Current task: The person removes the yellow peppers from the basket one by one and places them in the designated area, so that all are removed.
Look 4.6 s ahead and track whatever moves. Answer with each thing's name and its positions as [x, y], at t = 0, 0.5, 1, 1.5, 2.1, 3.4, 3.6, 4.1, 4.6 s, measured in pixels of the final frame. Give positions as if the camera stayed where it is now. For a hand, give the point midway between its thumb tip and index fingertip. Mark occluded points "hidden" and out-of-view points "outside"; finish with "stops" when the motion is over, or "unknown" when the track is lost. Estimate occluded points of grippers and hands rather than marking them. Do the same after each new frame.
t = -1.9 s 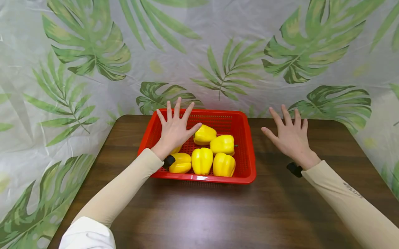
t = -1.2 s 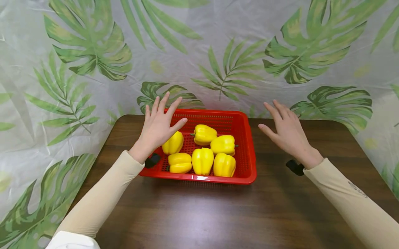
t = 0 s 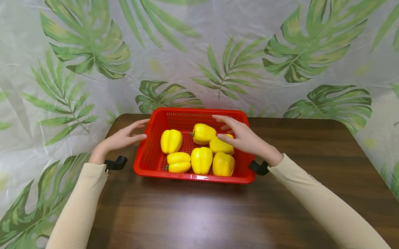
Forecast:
yellow bell pepper: [201, 161] [201, 161] [201, 161] [201, 161] [200, 162] [218, 140] [225, 137] [241, 131] [257, 131]
left hand: [151, 128] [158, 132] stops
right hand: [217, 127] [211, 132] [206, 141] [204, 149] [201, 157] [221, 133] [228, 130] [247, 123] [262, 121]

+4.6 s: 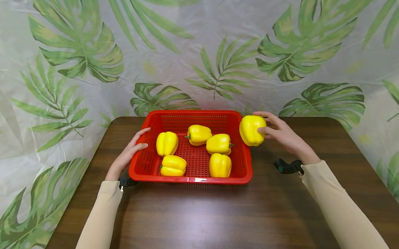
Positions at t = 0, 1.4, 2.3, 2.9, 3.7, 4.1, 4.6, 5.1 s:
yellow bell pepper: [252, 131] [261, 135] [260, 137] stops
right hand: [258, 121] [266, 126] [264, 129] [270, 123] [254, 120] [242, 125] [229, 136] [224, 149]

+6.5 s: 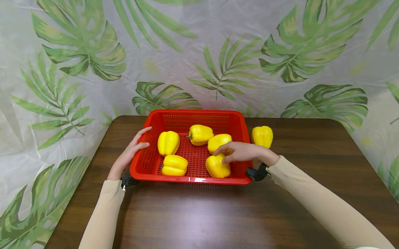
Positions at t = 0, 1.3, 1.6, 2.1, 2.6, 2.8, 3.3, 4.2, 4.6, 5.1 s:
yellow bell pepper: [218, 166] [210, 166] [210, 166] [210, 163] [215, 153] [217, 151] [224, 144] [251, 135] [263, 133] [278, 134]
right hand: [220, 159] [212, 162] [209, 163] [211, 157] [217, 145] [221, 143] [229, 136] [257, 127] [270, 125] [284, 126]

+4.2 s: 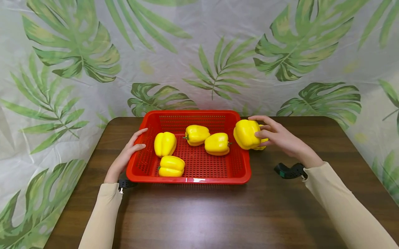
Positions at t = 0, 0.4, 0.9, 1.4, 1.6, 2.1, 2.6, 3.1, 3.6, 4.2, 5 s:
yellow bell pepper: [247, 134] [259, 132] [274, 132] [281, 133] [282, 134] [281, 135] [278, 136] stops
right hand: [253, 126] [266, 124] [280, 124] [288, 126] [288, 126] [286, 128] [283, 130] [284, 130] [288, 123] [260, 118] [219, 125]

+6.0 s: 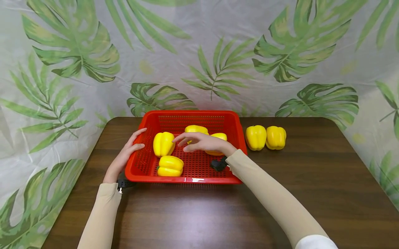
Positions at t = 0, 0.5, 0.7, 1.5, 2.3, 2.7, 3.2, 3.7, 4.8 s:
yellow bell pepper: [170, 167] [170, 167] [170, 167] [174, 163] [188, 144] [198, 137] [212, 129] [228, 123] [266, 122]
right hand: [182, 145] [173, 157] [171, 160] [176, 155] [194, 136] [206, 129] [221, 122] [237, 116] [276, 116]

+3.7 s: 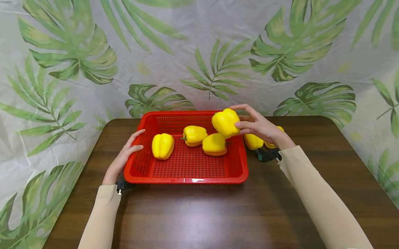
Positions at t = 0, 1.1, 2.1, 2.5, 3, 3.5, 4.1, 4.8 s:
yellow bell pepper: [226, 123] [264, 121] [291, 127] [299, 130] [297, 136] stops
right hand: [235, 116] [274, 116] [301, 121] [308, 124] [306, 130] [304, 133] [306, 134] [311, 126]

